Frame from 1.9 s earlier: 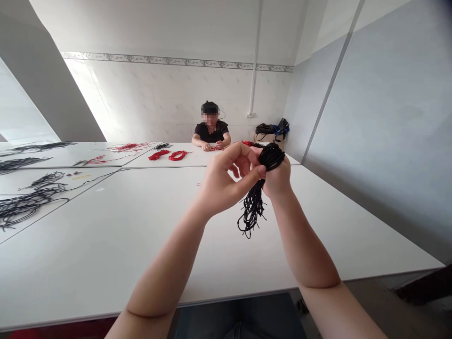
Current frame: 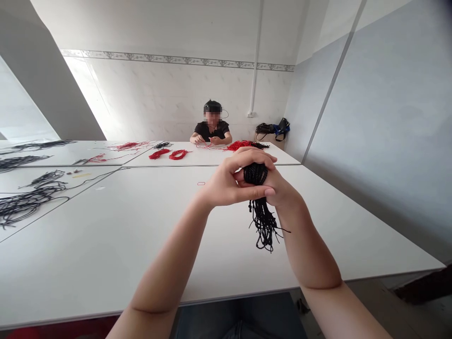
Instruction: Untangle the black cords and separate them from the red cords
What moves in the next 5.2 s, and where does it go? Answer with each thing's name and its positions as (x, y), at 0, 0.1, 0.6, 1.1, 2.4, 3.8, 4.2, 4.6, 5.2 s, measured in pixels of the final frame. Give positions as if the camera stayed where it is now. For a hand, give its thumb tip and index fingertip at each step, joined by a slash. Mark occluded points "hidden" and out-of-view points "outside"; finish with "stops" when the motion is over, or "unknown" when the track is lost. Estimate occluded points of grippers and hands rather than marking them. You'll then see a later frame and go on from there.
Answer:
bundle of black cords: (260, 200) (259, 200) (260, 205) (258, 207) (255, 195) (254, 177) (264, 172) (264, 172) (259, 182)
left hand: (276, 199)/(277, 174) (274, 200)/(276, 177) (275, 207)/(280, 172) (269, 188)/(282, 180) (261, 214)/(275, 154) (248, 184)/(246, 179) (242, 190)/(238, 186) (237, 192)/(235, 187) (242, 186)/(242, 160)
right hand: (236, 181)/(239, 183) (236, 182)/(240, 185) (238, 187)/(253, 191) (243, 192)/(259, 193) (232, 181)/(242, 197) (262, 145)/(255, 144) (290, 131)/(281, 135) (291, 131)/(283, 134) (254, 149)/(249, 146)

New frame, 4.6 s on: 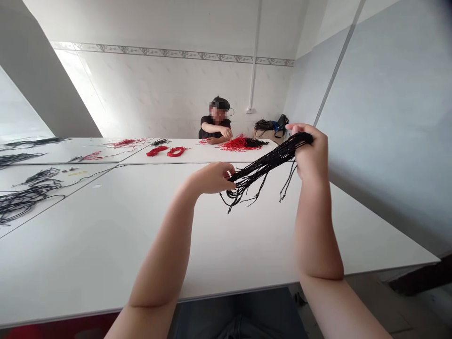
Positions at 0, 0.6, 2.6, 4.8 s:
bundle of black cords: (264, 168) (259, 178) (287, 234) (288, 222)
left hand: (236, 188)/(235, 184) (242, 182)/(242, 156) (315, 213)/(304, 232) (290, 224)/(286, 225)
right hand: (292, 125)/(284, 129) (254, 144)/(249, 141) (267, 155)/(252, 155) (288, 145)/(271, 154)

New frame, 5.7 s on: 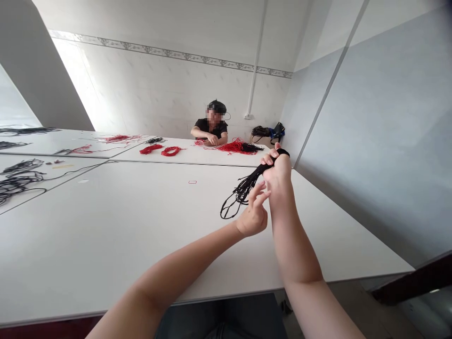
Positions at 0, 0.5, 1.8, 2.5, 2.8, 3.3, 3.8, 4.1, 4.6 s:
bundle of black cords: (253, 179) (238, 165) (226, 203) (229, 200) (231, 207) (228, 206) (234, 192) (237, 189) (233, 195)
left hand: (265, 207)/(272, 192) (234, 169)/(237, 172) (237, 198)/(230, 204) (222, 194)/(219, 210) (227, 204)/(223, 214) (224, 204)/(231, 204) (229, 191)/(227, 187) (222, 188)/(221, 187) (229, 205)/(234, 196)
right hand: (273, 153)/(278, 144) (258, 151)/(263, 143) (234, 194)/(231, 192) (225, 199)/(225, 186) (225, 206)/(220, 189) (228, 211)/(220, 195) (230, 195)/(230, 194) (233, 192)/(232, 190) (231, 196)/(227, 204)

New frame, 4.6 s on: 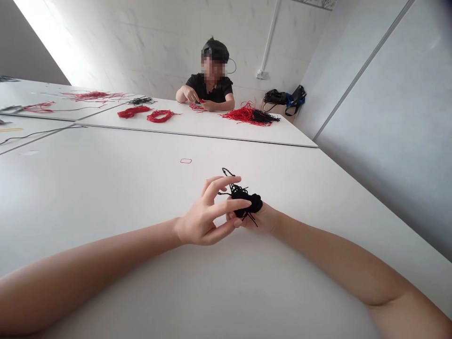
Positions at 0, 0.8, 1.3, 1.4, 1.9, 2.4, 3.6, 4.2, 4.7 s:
bundle of black cords: (244, 200) (256, 207) (242, 196) (245, 196) (246, 215) (252, 198) (266, 208) (266, 208) (262, 210)
left hand: (235, 217)/(248, 207) (236, 217)/(246, 188) (214, 191)/(220, 177) (215, 191)/(223, 186) (220, 211)/(234, 211) (228, 209)/(237, 204) (229, 227)/(246, 220) (237, 232)/(260, 217) (248, 264)/(262, 226)
right hand: (240, 203)/(232, 214) (266, 200)/(252, 219) (234, 198)/(234, 193) (237, 197)/(238, 192) (239, 210)/(237, 210) (247, 196)/(242, 199) (258, 209)/(259, 217) (250, 209)/(257, 217) (255, 215)/(250, 221)

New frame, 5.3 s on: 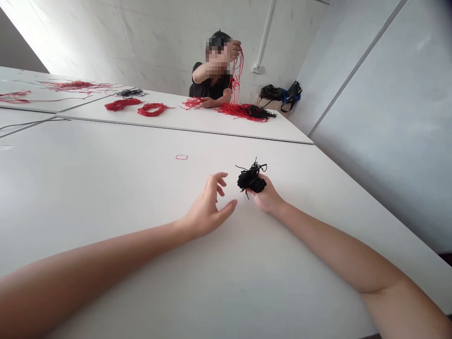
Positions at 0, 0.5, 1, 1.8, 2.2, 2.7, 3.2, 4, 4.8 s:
bundle of black cords: (251, 180) (239, 182) (228, 182) (230, 183) (234, 186) (209, 175) (211, 179) (229, 182) (230, 186)
left hand: (234, 201)/(229, 178) (232, 186)/(229, 183) (212, 179)/(211, 181) (224, 185)/(223, 185) (243, 203)/(235, 173) (205, 164)/(210, 166) (192, 177)/(186, 185) (221, 191)/(224, 190) (220, 199)/(224, 198)
right hand: (245, 182)/(247, 181) (235, 187)/(233, 182) (249, 177)/(247, 172) (255, 172)/(254, 165) (241, 172)/(244, 167) (232, 169)/(229, 165) (241, 182)/(246, 187) (238, 186)/(239, 194) (238, 188)/(239, 192)

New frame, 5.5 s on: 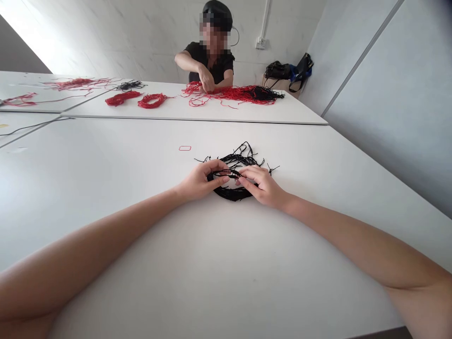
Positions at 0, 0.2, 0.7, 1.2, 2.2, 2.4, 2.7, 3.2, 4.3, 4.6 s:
left hand: (232, 180)/(229, 175) (232, 191)/(230, 185) (231, 194)/(227, 194) (231, 182)/(226, 183) (220, 184)/(225, 179) (222, 181)/(225, 179) (224, 183)/(226, 181) (224, 186)/(226, 182) (228, 186)/(229, 176) (234, 201)/(231, 186)
right hand: (239, 179)/(236, 186) (243, 175)/(242, 184) (241, 177)/(243, 187) (241, 178)/(239, 183) (245, 173)/(245, 179) (245, 174)/(245, 180) (242, 179)/(243, 179) (245, 172)/(243, 180) (236, 182)/(236, 184) (238, 180)/(240, 188)

